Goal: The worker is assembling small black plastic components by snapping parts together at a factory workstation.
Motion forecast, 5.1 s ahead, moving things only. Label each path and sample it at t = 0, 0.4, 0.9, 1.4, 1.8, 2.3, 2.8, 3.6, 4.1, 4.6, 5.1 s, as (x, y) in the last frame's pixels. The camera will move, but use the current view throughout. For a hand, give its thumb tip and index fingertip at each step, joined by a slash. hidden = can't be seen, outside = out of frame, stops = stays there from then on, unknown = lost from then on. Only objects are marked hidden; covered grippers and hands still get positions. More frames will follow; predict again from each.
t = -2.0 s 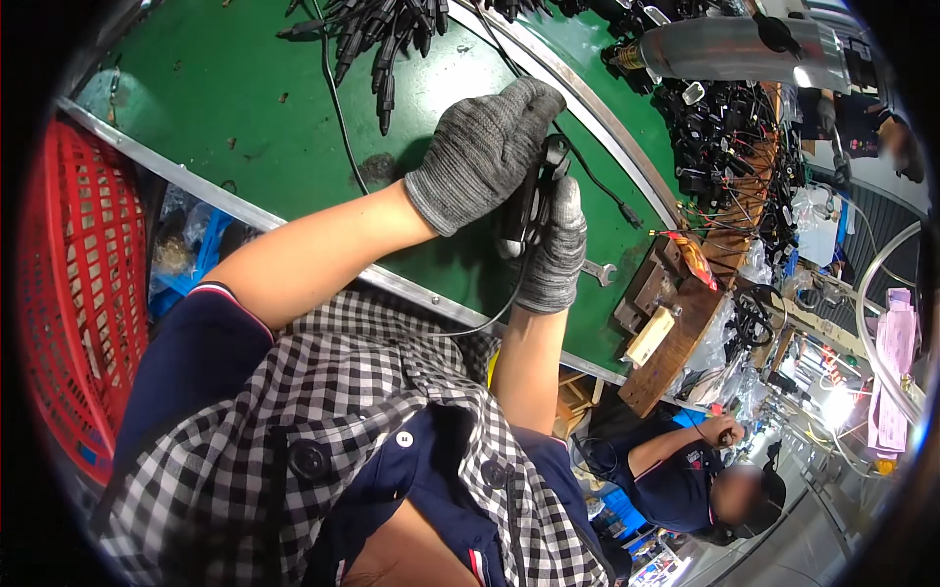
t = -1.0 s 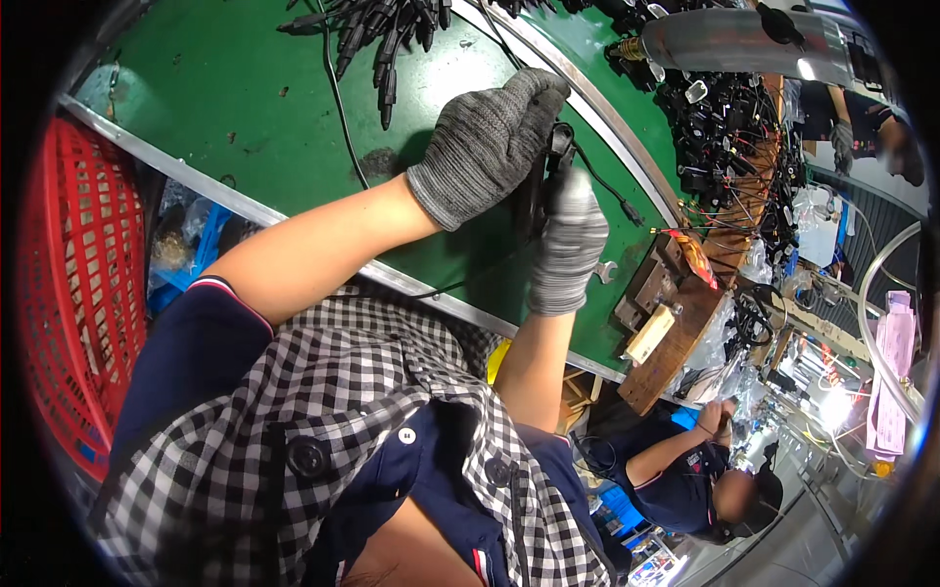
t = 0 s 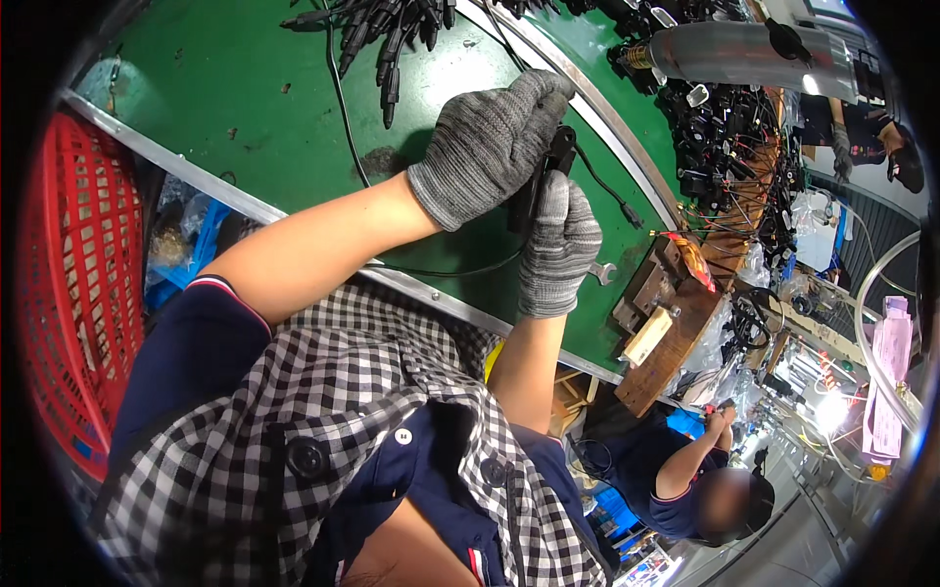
black plastic housing: (540, 179) (539, 183) (534, 186) (685, 209) (748, 200) hidden hidden hidden hidden hidden hidden
black cable with connector: (496, 266) (498, 276) (518, 268) (642, 270) hidden hidden hidden hidden hidden hidden hidden
black cable with connector: (519, 62) (519, 62) (519, 62) (519, 62) (519, 62) (519, 62) (532, 145) (492, 148) (519, 169) (605, 140) (693, 118)
black plastic housing: hidden hidden hidden hidden hidden hidden hidden (657, 78) (644, 116) (619, 168) (575, 169)
left hand: (543, 117)/(563, 93) (549, 111)/(556, 92) (557, 108)/(554, 94) (543, 156)/(553, 136) (530, 168)/(537, 154) (545, 181)/(550, 164) (535, 112)/(532, 92) (535, 54)/(554, 35) (609, 99)/(644, 80) (567, 159)/(606, 138) (564, 113)/(577, 144)
right hand: (543, 183)/(536, 181) (555, 178)/(531, 193) (561, 183)/(524, 199) (706, 224)/(681, 222) (772, 202)/(759, 190) (629, 171)/(646, 158) (538, 165)/(553, 156) (539, 211)/(556, 203) (538, 206)/(547, 205) (610, 214)/(619, 199) (630, 161)/(634, 125)

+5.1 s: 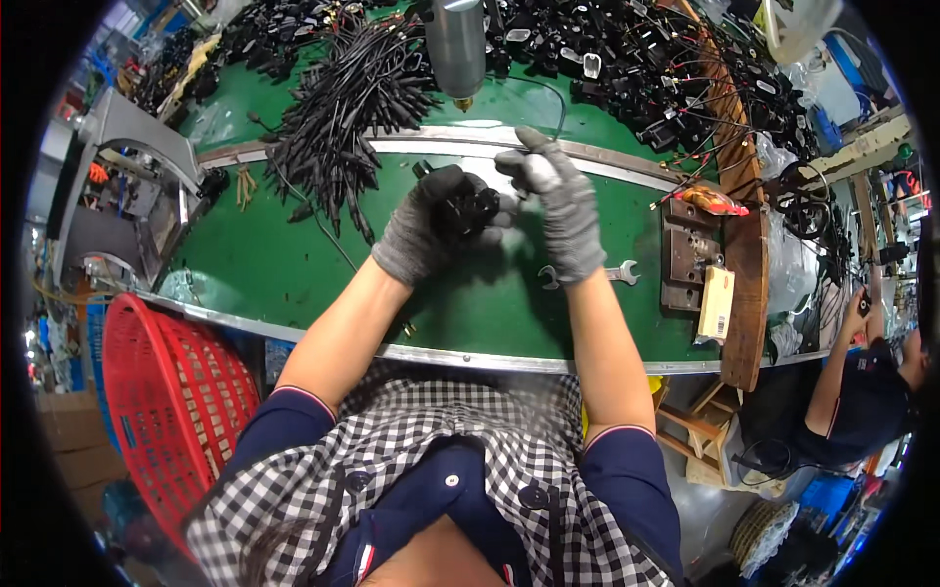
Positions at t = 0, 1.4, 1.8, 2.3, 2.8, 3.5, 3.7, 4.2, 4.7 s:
black plastic housing: (461, 205) (464, 200) (486, 181) (480, 179) (442, 187) (491, 187) (499, 201) (490, 208) (492, 221)
left hand: (454, 173)/(490, 185) (483, 182)/(491, 156) (521, 203)/(523, 173) (510, 174)/(515, 172) (443, 145)/(470, 149) (498, 177)/(487, 169) (509, 190)/(505, 184) (519, 183)/(511, 182) (509, 206)/(507, 177)
right hand: (541, 165)/(531, 136) (495, 203)/(501, 176) (462, 176)/(468, 161) (468, 182)/(475, 168) (483, 189)/(494, 174) (526, 195)/(535, 183) (540, 222)/(543, 208) (487, 208)/(496, 198) (505, 214)/(516, 197)

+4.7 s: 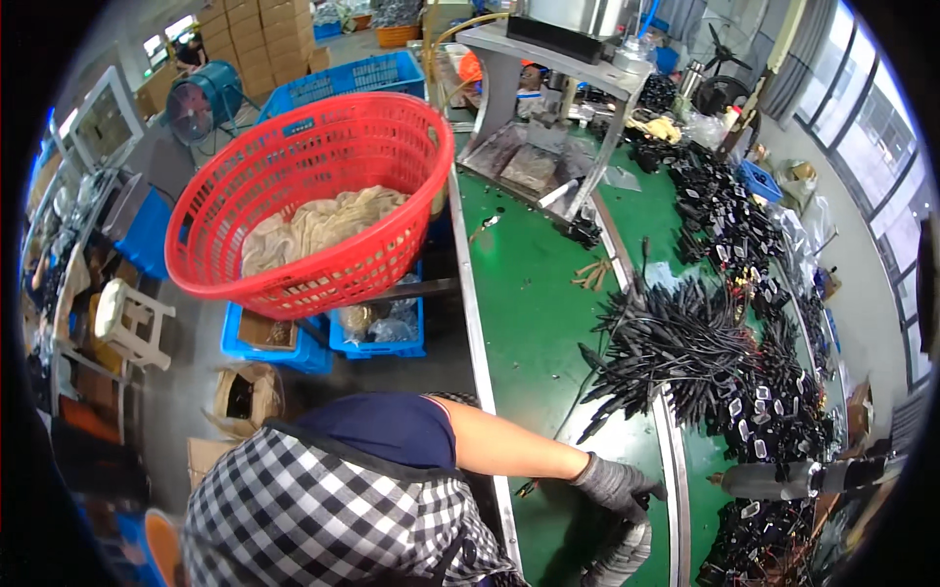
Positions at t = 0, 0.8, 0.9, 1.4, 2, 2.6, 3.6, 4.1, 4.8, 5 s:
black plastic housing: (629, 517) (644, 501) (647, 507) (628, 527) (626, 510) (618, 518) (640, 516) stops
left hand: (641, 522)/(656, 502) (648, 509)/(664, 487) (655, 510)/(668, 490) (653, 522)/(667, 501) (659, 489)/(656, 484) (655, 492)/(657, 483) (656, 508)/(657, 498) (660, 511)/(667, 503) (660, 511)/(666, 502) (653, 517)/(661, 508)
right hand: (633, 519)/(642, 515) (623, 483)/(624, 478) (623, 470)/(621, 465) (647, 505)/(628, 498) (642, 516)/(612, 518) (634, 513)/(610, 520) (649, 475)/(631, 460) (644, 468)/(625, 458) (646, 480)/(626, 473) (644, 480)/(624, 474)

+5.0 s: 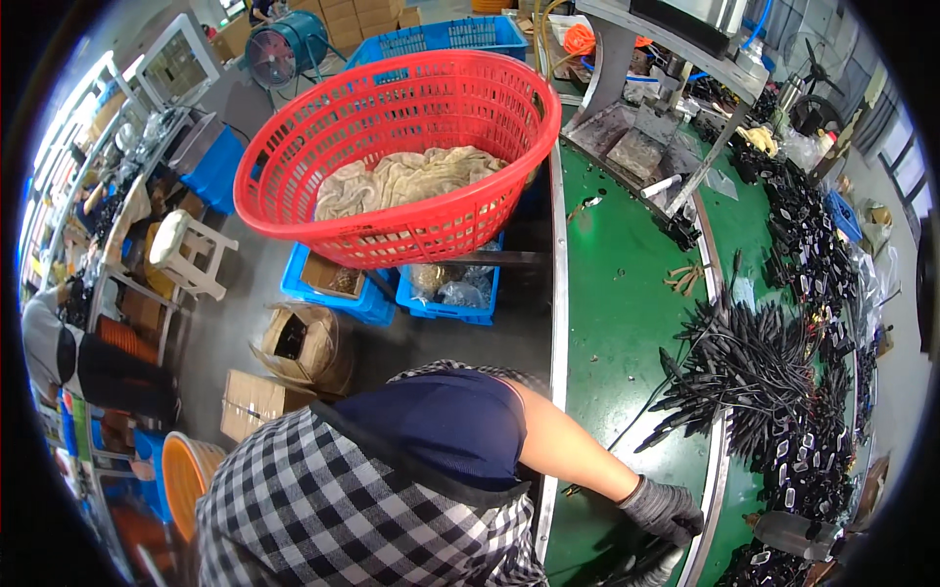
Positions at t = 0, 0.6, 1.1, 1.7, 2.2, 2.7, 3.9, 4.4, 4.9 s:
black cable with connector: hidden (608, 577) (591, 586) outside (585, 584) (580, 578) outside stops
left hand: (677, 545)/(686, 537) (685, 522)/(696, 512) (682, 528)/(697, 514) (672, 541)/(693, 526) (670, 535)/(687, 521) (675, 529)/(693, 519) (677, 534)/(694, 522) (686, 533)/(695, 520) (685, 531)/(694, 520)
right hand: (680, 505)/(662, 493) (677, 546)/(655, 543) (666, 541)/(644, 537) (666, 541)/(649, 540) (669, 541)/(643, 535) (668, 537)/(643, 529) (668, 539)/(647, 538) stops

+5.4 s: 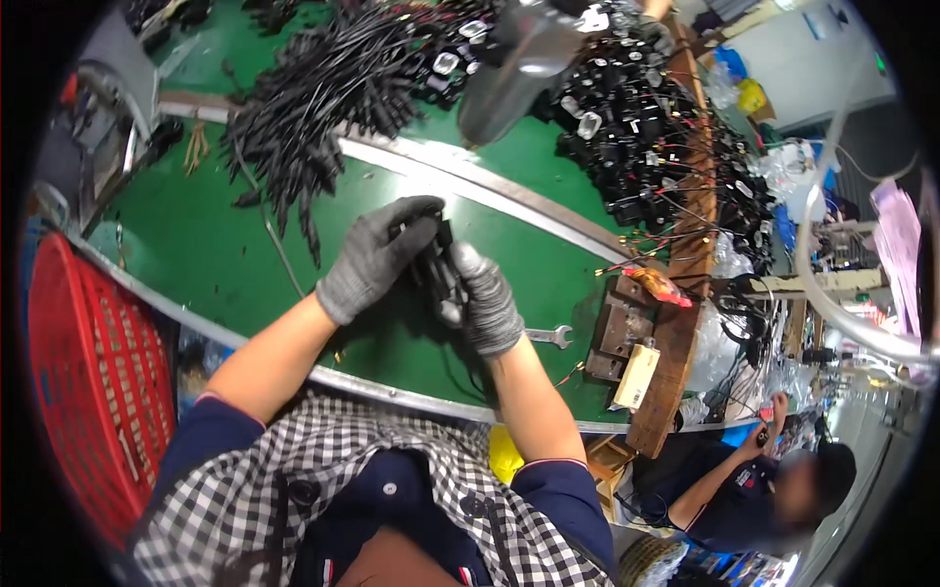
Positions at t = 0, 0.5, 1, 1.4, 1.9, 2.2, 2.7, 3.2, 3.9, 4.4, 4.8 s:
black plastic housing: (436, 261) (430, 263) (439, 257) (435, 256) (439, 258) (441, 266) (443, 264) (445, 264) (437, 254) (760, 205) hidden
left hand: (435, 228)/(438, 208) (428, 227)/(434, 211) (438, 225)/(443, 203) (437, 224)/(442, 200) (439, 228)/(442, 201) (441, 235)/(447, 210) (440, 233)/(446, 206) (437, 234)/(443, 210) (423, 227)/(428, 206) (410, 231)/(419, 220) (423, 254)/(429, 239)
right hand: (466, 241)/(445, 268) (452, 247)/(432, 262) (464, 240)/(450, 270) (466, 242)/(450, 268) (459, 243)/(450, 272) (457, 246)/(450, 270) (469, 238)/(447, 273) (470, 237)/(442, 270) (445, 251)/(438, 281) (771, 191)/(763, 186) (643, 173)/(659, 161)

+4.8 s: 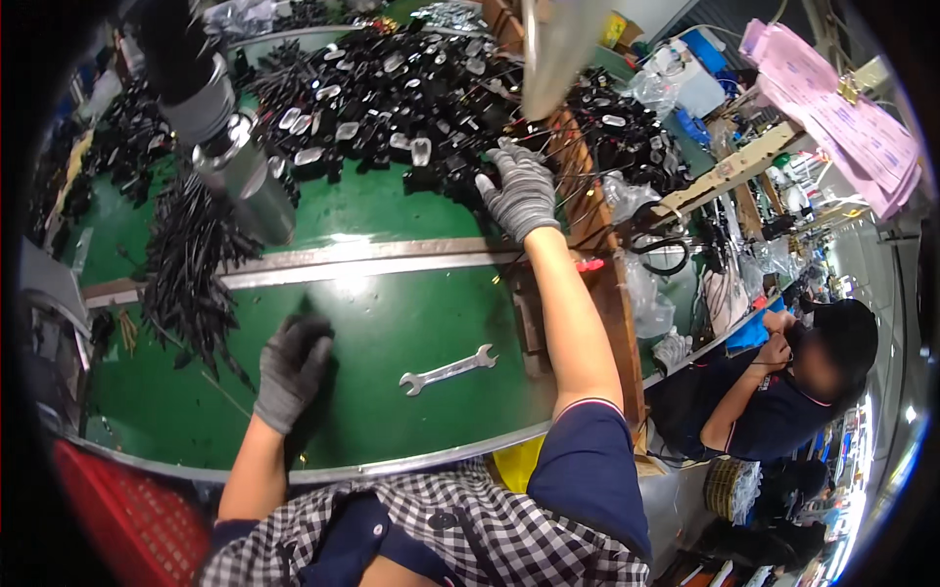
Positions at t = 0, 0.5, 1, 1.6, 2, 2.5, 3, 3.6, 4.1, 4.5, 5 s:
bunch of black plastic housings: (467, 169) (455, 200) (426, 223) (370, 221) stops
black plastic housing: hidden hidden (462, 261) (417, 299) (304, 369) (286, 413) (284, 325) (289, 338) (298, 333) (330, 346) (294, 336)
black cable with connector: hidden hidden hidden hidden hidden (247, 253) (390, 378) (327, 413) (321, 422) (333, 399) (331, 413)
right hand: (500, 162)/(511, 142) (468, 174)/(487, 152) (428, 204)/(453, 174) (413, 311)/(413, 278) (335, 272)/(330, 259) (259, 262)/(262, 241) (483, 443)/(488, 421) (336, 316)/(328, 300) (337, 320)/(322, 313) (337, 318)/(337, 306) (345, 317)/(338, 312)

